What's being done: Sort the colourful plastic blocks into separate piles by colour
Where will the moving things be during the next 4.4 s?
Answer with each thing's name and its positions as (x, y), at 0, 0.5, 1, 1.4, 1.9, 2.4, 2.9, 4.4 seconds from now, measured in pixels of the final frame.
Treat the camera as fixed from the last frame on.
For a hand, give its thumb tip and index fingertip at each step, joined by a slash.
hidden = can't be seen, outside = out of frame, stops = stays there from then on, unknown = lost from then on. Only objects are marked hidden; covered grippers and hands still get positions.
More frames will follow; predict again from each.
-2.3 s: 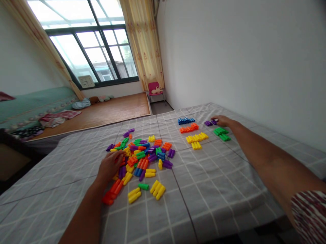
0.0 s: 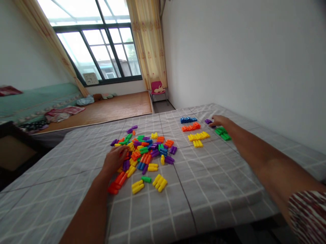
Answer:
purple plastic block: hidden hidden (158, 146) (152, 144) (181, 119) (201, 123) (218, 126) (218, 126)
left hand: (127, 150)/(129, 148) (131, 152)/(132, 149) (131, 151)/(132, 148) (147, 154)/(147, 145) (138, 151)/(140, 149) (137, 150)/(139, 150) (135, 150)/(136, 153) (134, 150)/(135, 151)

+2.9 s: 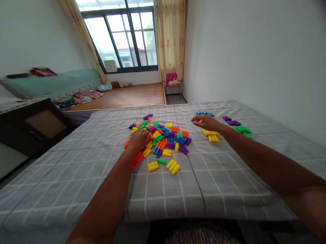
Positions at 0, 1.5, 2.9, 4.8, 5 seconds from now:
purple plastic block: hidden (230, 111) (233, 120) stops
left hand: (151, 135)/(150, 137) (149, 134)/(149, 135) (136, 132)/(139, 129) (133, 129)/(133, 127) unknown
right hand: (194, 124)/(193, 123) (228, 112)/(229, 112) (163, 126)/(161, 126) (153, 134)/(152, 135) (160, 137)/(158, 137)

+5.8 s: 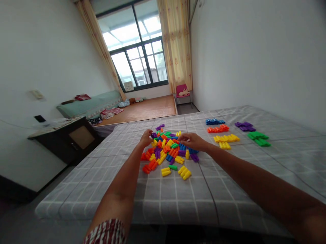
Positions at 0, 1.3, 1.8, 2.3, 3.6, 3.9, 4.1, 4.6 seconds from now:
purple plastic block: (154, 135) (245, 118) (237, 122) hidden hidden hidden hidden hidden
purple plastic block: (162, 126) (162, 126) (162, 126) (162, 126) (162, 126) (160, 127) (158, 127) (184, 125)
left hand: (154, 140)/(154, 134) (151, 140)/(150, 139) (147, 140)/(147, 140) (151, 139)/(151, 139) (155, 145)/(158, 145) (157, 146)/(159, 147) (156, 146)/(158, 147) (157, 144)/(157, 146)
right hand: (181, 143)/(179, 142) (246, 117)/(245, 116) (237, 122)/(238, 122) unknown

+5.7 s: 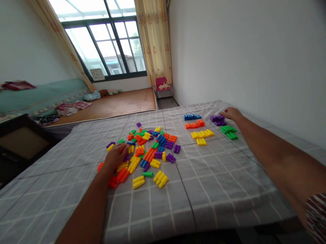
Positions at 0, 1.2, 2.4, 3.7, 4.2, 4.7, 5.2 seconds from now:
orange plastic block: hidden hidden (176, 128) (187, 125) (188, 129) stops
left hand: (129, 147)/(130, 147) (148, 143)/(151, 142) (174, 132)/(175, 125) (187, 129)/(189, 123) (187, 133)/(187, 129) (185, 133)/(186, 129) (173, 124)/(173, 122)
right hand: (219, 114)/(223, 115) (174, 142)/(171, 136) (193, 114)/(190, 113) (197, 126)/(198, 120) (206, 118)/(204, 113) (203, 120)/(201, 120) (199, 114)/(196, 112)

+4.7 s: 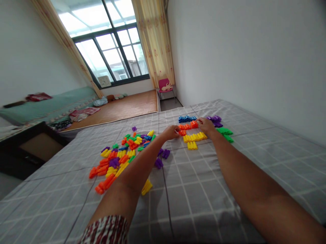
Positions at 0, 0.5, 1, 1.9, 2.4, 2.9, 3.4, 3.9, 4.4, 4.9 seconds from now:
orange plastic block: hidden hidden (155, 142) (182, 125) (194, 125) hidden hidden hidden hidden (193, 127)
orange plastic block: hidden hidden hidden hidden (150, 138) (183, 131) (188, 131) stops
left hand: (179, 136)/(179, 132) (164, 128)/(165, 126) (142, 151)/(146, 147) (138, 144)/(142, 143) (151, 140)/(152, 138) (178, 132)/(183, 131) (181, 134)/(182, 132) (180, 133)/(183, 132) (174, 131)/(176, 128) (134, 161)/(139, 157)
right hand: (198, 122)/(196, 122) (190, 117)/(188, 115) (159, 144)/(156, 138) (183, 123)/(183, 120) (195, 125)/(197, 123) (192, 128)/(193, 128) (193, 132)/(193, 130) (192, 131)/(191, 130) (191, 125)/(191, 125) (175, 140)/(176, 140)

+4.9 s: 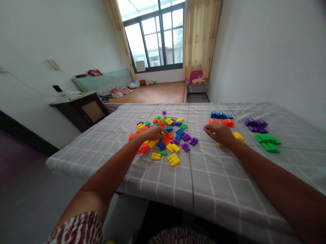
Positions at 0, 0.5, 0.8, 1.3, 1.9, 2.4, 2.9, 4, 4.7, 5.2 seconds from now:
orange plastic block: hidden hidden (171, 129) (182, 120) (174, 118) (191, 122) (211, 122) (219, 123) (213, 125) (213, 125)
orange plastic block: hidden hidden hidden hidden hidden (198, 130) (236, 128) (233, 126) (231, 129) hidden
left hand: (162, 137)/(167, 135) (165, 145)/(174, 135) (170, 135)/(176, 128) (189, 125)/(186, 118) (183, 122)/(180, 116) (198, 125)/(195, 121) (213, 128)/(214, 121) (220, 129)/(222, 123) (170, 114)/(172, 113) (157, 127)/(159, 121)
right hand: (205, 130)/(205, 130) (198, 137)/(197, 137) (197, 137)/(196, 138) (195, 135)/(195, 132) (192, 136)/(196, 134) (201, 132)/(201, 127) (237, 130)/(239, 127) (234, 130)/(234, 128) (234, 118)/(234, 120) (219, 123)/(219, 123)

